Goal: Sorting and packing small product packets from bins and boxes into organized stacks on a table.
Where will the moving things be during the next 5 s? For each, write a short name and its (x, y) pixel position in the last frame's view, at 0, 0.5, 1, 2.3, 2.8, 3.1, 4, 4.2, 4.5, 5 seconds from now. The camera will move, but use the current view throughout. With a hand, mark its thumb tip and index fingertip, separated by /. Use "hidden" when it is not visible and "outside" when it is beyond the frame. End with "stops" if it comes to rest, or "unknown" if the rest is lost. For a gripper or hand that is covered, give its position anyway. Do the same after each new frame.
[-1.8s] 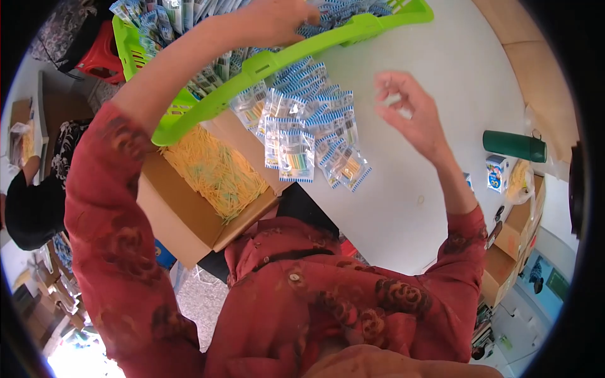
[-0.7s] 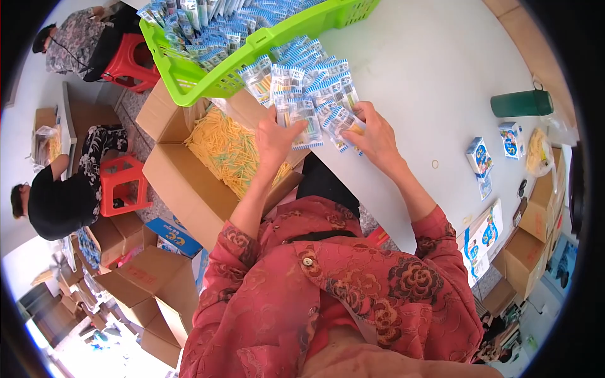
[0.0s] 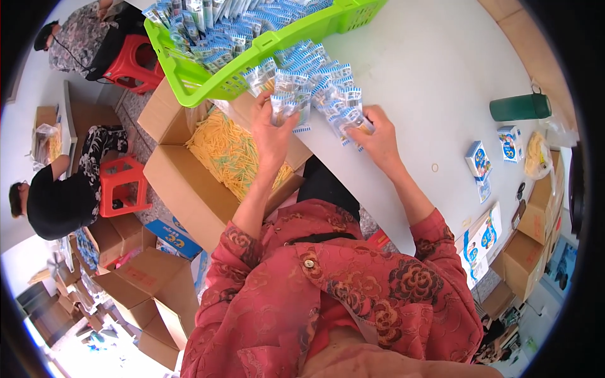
bunch of blue-and-white packets: (321, 104) (321, 98) (324, 96) (324, 109) (328, 112) (346, 113) (368, 113) (369, 113) (361, 121) (361, 121)
left hand: (295, 116)/(284, 101) (299, 114)/(278, 96) (282, 110)/(268, 101) (326, 131)/(301, 98) (333, 135)/(318, 103) (346, 141)/(347, 124) (360, 147)/(368, 113) (361, 144)/(344, 86) (365, 148)/(330, 85) (357, 147)/(344, 102)
right hand: (348, 133)/(355, 118) (346, 117)/(355, 84) (344, 116)/(350, 83) (339, 113)/(344, 83) (339, 124)/(337, 95) (339, 124)/(342, 94) (385, 126)/(371, 88) (389, 128)/(373, 89) (361, 161)/(367, 98) (356, 153)/(370, 103)

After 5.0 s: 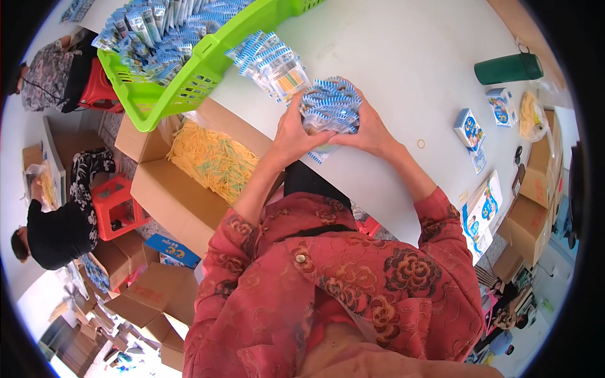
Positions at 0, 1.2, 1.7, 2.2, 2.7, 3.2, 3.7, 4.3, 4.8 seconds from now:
bunch of blue-and-white packets: (331, 106) (337, 123) (338, 122) (329, 111) (319, 111) (323, 113) (320, 114) (326, 116) (291, 17)
left hand: (331, 134)/(311, 88) (333, 147)/(319, 106) (332, 137)/(322, 95) (325, 134)/(315, 89) (317, 142)/(293, 88) (324, 137)/(308, 90) (323, 136)/(289, 78) (321, 133)/(305, 83) (289, 62)/(256, 3)
right hand: (331, 140)/(338, 85) (341, 145)/(357, 91) (333, 145)/(345, 96) (328, 135)/(327, 89) (327, 140)/(329, 85) (328, 136)/(332, 91) (324, 134)/(321, 89) (325, 135)/(321, 94) (285, 50)/(282, 7)

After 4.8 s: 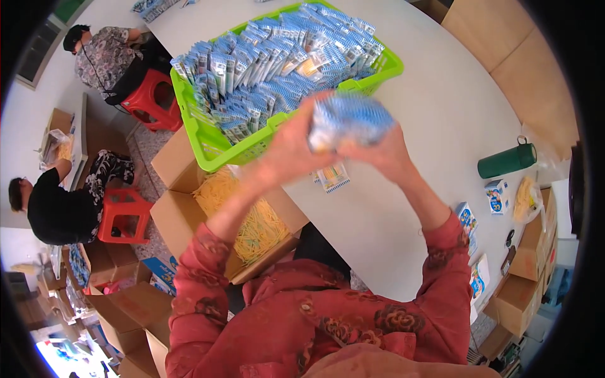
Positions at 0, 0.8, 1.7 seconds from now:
bunch of blue-and-white packets: (348, 121) (303, 55) (307, 57)
left hand: (338, 157)/(324, 99) (301, 81)/(282, 53) (303, 86)/(287, 62)
right hand: (339, 148)/(343, 110) (292, 62)/(313, 47) (344, 57)/(346, 53)

